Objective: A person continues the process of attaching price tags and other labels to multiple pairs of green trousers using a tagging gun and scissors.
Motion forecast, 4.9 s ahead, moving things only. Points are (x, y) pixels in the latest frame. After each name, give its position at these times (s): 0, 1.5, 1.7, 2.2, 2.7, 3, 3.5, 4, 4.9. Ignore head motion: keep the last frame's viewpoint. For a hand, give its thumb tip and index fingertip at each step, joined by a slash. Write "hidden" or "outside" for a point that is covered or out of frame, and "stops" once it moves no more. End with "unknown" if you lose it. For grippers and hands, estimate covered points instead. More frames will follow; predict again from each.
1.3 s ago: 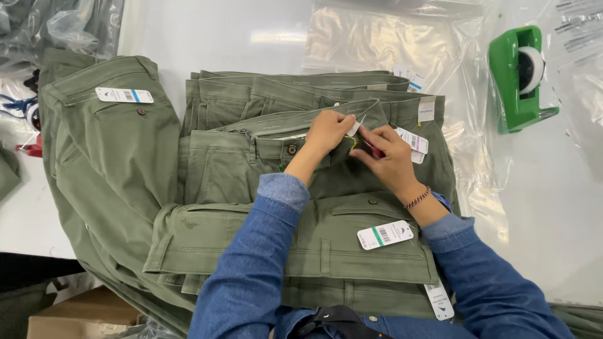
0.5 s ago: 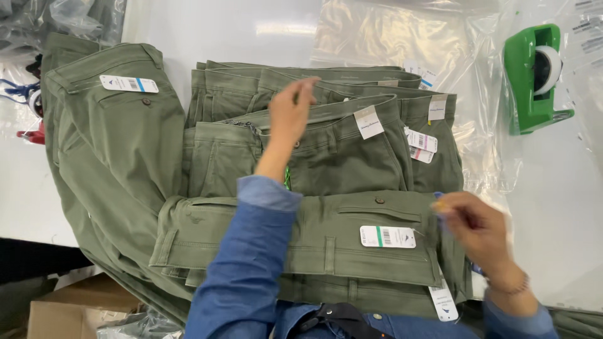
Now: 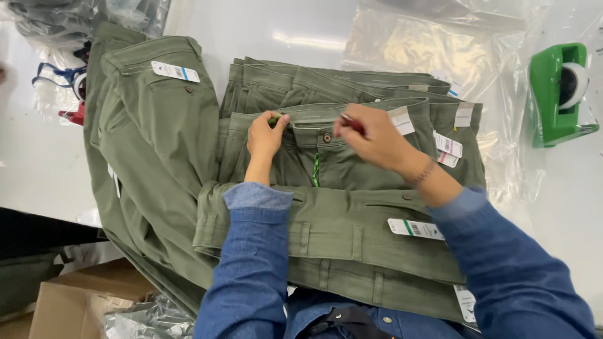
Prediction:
red thread snips with blue strap: (352, 123) (337, 168) (328, 163) (495, 223) outside (574, 304) (439, 116) (464, 298) (395, 167)
green trousers with pink-striped tag: (325, 160) (325, 160) (325, 160) (325, 160) (325, 160) (325, 160) (338, 168) (331, 251) (328, 242)
green trousers with red-striped tag: hidden hidden hidden hidden hidden hidden hidden (344, 169) (314, 159)
green string tie: (317, 169) (312, 167) (311, 168) (453, 194) outside hidden hidden hidden hidden
left hand: (289, 120)/(284, 125) (312, 163)/(310, 164) (309, 163)/(308, 164) (425, 187)/(419, 188) outside outside (432, 93)/(437, 75) (354, 126)/(364, 118) (398, 140)/(399, 131)
right hand: (339, 134)/(340, 138) (328, 172)/(344, 180) (321, 172)/(338, 169) (481, 223)/(474, 240) outside (568, 314)/(569, 306) (412, 134)/(430, 125) (467, 305)/(459, 307) (394, 162)/(391, 157)

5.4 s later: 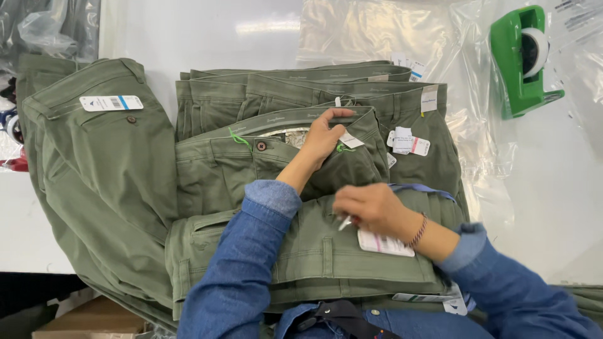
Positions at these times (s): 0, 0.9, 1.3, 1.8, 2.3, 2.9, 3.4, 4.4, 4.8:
red thread snips with blue strap: (350, 220) (351, 168) (373, 165) (378, 165) (504, 309) (258, 165) (249, 157) (431, 304) (393, 150)
green trousers with red-striped tag: (278, 165) (275, 169) (276, 170) (276, 168) (281, 172) (281, 172) (281, 172) (331, 228) (314, 222)
green trousers with white waist label: hidden hidden hidden hidden hidden hidden hidden (294, 173) (258, 158)
green string tie: (239, 139) (239, 139) (239, 139) (239, 139) (239, 139) (218, 153) (225, 153) (306, 87) hidden
left hand: (341, 139)/(353, 119) (340, 144)/(353, 132) (341, 142)/(353, 132) (340, 136)/(352, 127) (221, 154)/(222, 164) (223, 158)/(224, 161) (231, 158)/(230, 160) (306, 101)/(300, 105) (304, 139)/(303, 134)
right hand: (341, 220)/(335, 214) (340, 161)/(334, 162) (353, 168)/(355, 170) (354, 170)/(353, 172) (493, 312)/(498, 310) (261, 174)/(254, 162) (253, 165)/(257, 157) (417, 282)/(407, 284) (372, 162)/(381, 175)

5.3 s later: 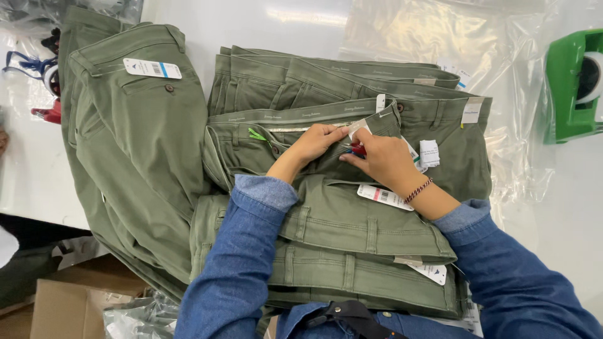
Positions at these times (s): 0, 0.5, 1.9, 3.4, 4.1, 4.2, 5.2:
red thread snips with blue strap: (357, 149) (368, 203) (460, 192) (273, 146) (301, 125) (301, 128) (320, 131)
green string tie: (256, 135) (256, 135) (234, 128) (240, 138) (247, 139) (256, 139) (257, 138)
left hand: (351, 136)/(349, 147) (348, 130)/(345, 143) (245, 136)/(247, 136) (254, 145)/(255, 153) (248, 152)/(248, 144) (258, 152)/(256, 146) (268, 152)/(265, 147)
right hand: (348, 162)/(360, 151) (355, 221)/(368, 224) (439, 193)/(438, 184) (275, 150)/(285, 144) (295, 135)/(294, 120) (294, 141)/(294, 127) (307, 145)/(306, 125)

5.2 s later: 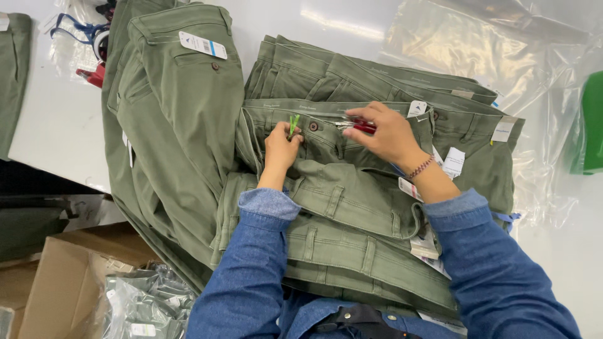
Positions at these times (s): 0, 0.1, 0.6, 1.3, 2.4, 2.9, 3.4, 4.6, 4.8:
red thread snips with blue strap: (360, 125) (337, 135) (323, 143) (325, 139) hidden hidden hidden (550, 168) (550, 165)
green string tie: (293, 125) (296, 125) (296, 128) (314, 133) (259, 333) hidden hidden hidden hidden
left hand: (300, 142)/(297, 136) (303, 144)/(301, 138) (302, 143)/(297, 138) (307, 150)/(305, 139) outside (273, 292)/(274, 278) unknown
right hand: (346, 137)/(347, 118) (328, 145)/(320, 126) (329, 147)/(320, 141) (328, 146)/(324, 140) unknown

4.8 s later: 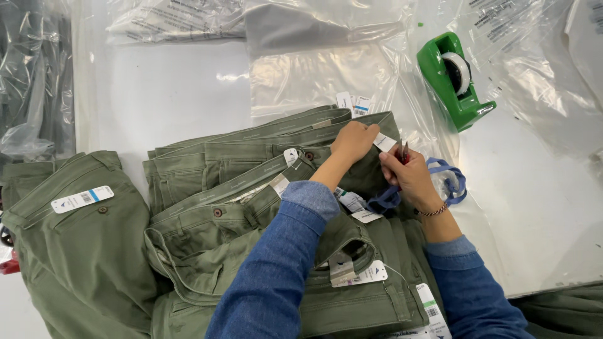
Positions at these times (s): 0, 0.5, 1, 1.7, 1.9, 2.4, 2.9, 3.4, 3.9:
red thread snips with blue strap: (403, 154) (414, 237) (492, 238) (291, 192) (296, 192) (286, 200) (358, 176) (321, 168) (304, 171)
green trousers with red-striped tag: (316, 252) (316, 252) (284, 247) (275, 267) stops
green trousers with white waist label: (237, 215) (237, 215) (237, 215) (237, 215) (237, 203) stops
left hand: (378, 132)/(371, 139) (363, 130)/(353, 141) (300, 216)/(305, 194) (281, 233)/(292, 225) (275, 178)/(271, 176) (276, 177)/(278, 186) (296, 171)/(292, 161) (299, 172)/(297, 172) (290, 164)/(292, 168)
right hand: (381, 157)/(385, 168) (396, 243)/(408, 256) (479, 253)/(490, 246) (285, 204)/(297, 196) (294, 204)/(307, 203) (279, 217)/(286, 223) (342, 179)/(332, 176) (320, 164)/(313, 168) (306, 179)/(314, 169)

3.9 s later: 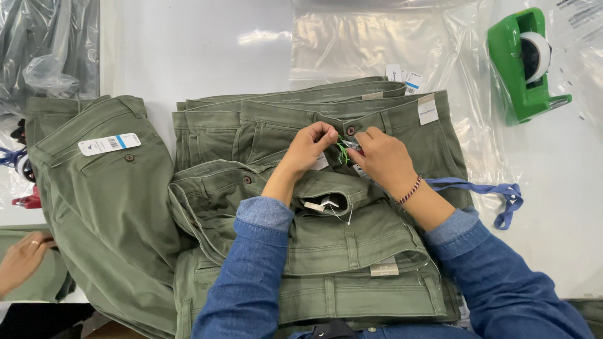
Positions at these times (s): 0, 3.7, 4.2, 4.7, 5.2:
red thread snips with blue strap: (352, 145) hidden (539, 322) (267, 162) (235, 198)
green trousers with white waist label: (271, 171) (271, 171) (271, 171) (271, 171) (259, 171)
green string tie: (342, 151) outside hidden hidden hidden
right hand: (352, 155)/(363, 145) outside (529, 315)/(520, 299) (271, 178)/(270, 167) (241, 208)/(242, 198)

